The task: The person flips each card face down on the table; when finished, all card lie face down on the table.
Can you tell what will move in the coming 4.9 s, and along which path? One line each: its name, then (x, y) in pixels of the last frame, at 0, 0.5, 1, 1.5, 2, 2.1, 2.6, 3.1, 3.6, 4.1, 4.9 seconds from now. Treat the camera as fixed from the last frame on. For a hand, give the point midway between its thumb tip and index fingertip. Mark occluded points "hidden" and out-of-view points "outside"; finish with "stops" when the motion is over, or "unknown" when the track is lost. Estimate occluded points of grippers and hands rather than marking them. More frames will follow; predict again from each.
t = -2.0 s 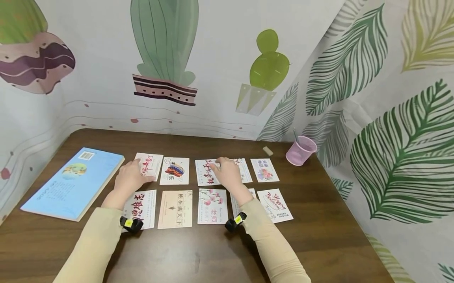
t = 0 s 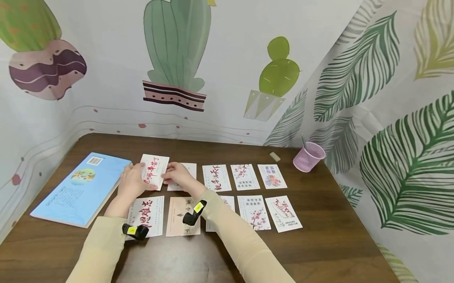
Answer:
left hand: (149, 175) (159, 172) (159, 172) (147, 162) (135, 168) (135, 171) (139, 180) (139, 180) (147, 169) (175, 174) (178, 178)
right hand: (162, 172) (161, 171) (160, 167) (157, 164) (161, 172) (162, 174) (164, 174) (165, 174) (178, 167) (197, 167) (194, 165)

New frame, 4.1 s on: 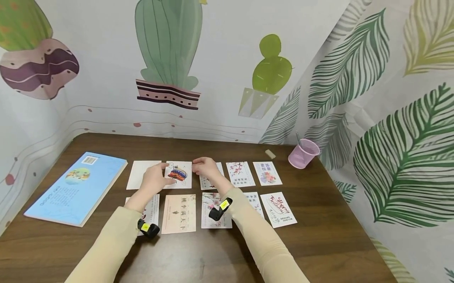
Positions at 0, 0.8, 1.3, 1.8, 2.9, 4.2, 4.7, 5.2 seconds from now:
white card with red and blue picture: (178, 175) (179, 175) (178, 175) (180, 174) (179, 172) (181, 158) (181, 164) (179, 170)
left hand: (171, 172) (174, 177) (174, 177) (173, 177) (173, 176) (183, 155) (171, 159) (169, 168)
right hand: (192, 165) (190, 163) (187, 165) (188, 163) (188, 168) (183, 160) (193, 164) (190, 169)

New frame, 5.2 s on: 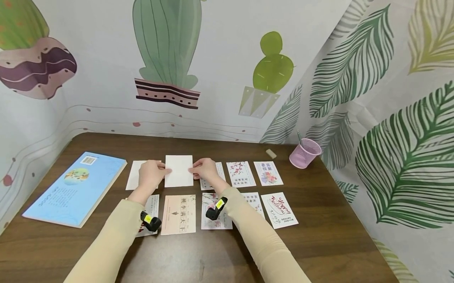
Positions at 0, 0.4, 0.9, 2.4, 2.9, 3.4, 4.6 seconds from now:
white card with dark red calligraphy: (212, 175) (212, 175) (212, 175) (213, 176) (213, 174) (213, 173) (213, 165)
left hand: (168, 168) (168, 171) (172, 168) (205, 180) (205, 180) (205, 180) (218, 164)
right hand: (190, 169) (190, 171) (196, 167) (219, 165) stops

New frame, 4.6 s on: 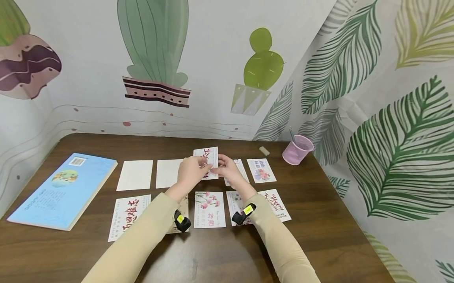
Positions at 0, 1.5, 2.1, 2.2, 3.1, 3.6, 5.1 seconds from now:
left hand: (210, 163) (202, 157) (196, 167) (196, 168) (195, 172) (195, 172) (226, 169)
right hand: (213, 163) (220, 162) (217, 166) (216, 167) (215, 169) (216, 169) (244, 169)

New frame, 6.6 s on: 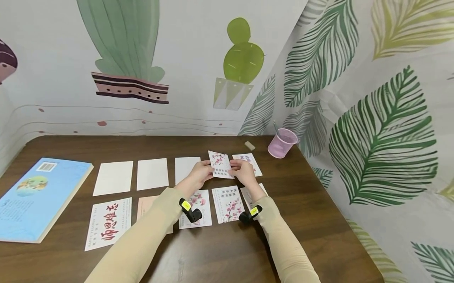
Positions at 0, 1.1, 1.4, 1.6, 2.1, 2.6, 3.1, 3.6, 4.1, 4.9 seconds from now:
white card with pink blossom branch: (221, 165) (221, 156) (221, 153) (222, 153) (222, 159) (220, 165) (220, 167) stops
left hand: (213, 166) (218, 158) (222, 158) (223, 158) (211, 160) (210, 168) (210, 169) (210, 170) (221, 165) (244, 170)
right hand: (229, 167) (220, 154) (220, 153) (224, 152) (233, 157) (231, 163) (230, 167) (230, 168) (238, 164) (259, 165)

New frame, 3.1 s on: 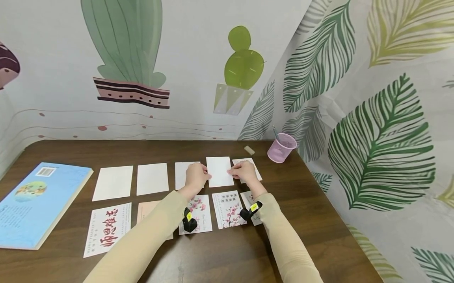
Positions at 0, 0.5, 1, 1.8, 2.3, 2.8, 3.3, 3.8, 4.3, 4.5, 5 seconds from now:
white card with purple text and flowers: (248, 170) (248, 170) (248, 170) (248, 170) (248, 170) (248, 169) (247, 168) (248, 168) (244, 161) (242, 159) (239, 157)
left hand: (210, 174) (210, 175) (222, 169) (244, 174) (246, 175) (245, 175) (244, 175) (242, 172) (247, 165) (246, 163) (245, 160)
right hand: (230, 171) (230, 172) (238, 169) (259, 169) (258, 170) (259, 166) (254, 169) (255, 169) (250, 164) (247, 163) (241, 165)

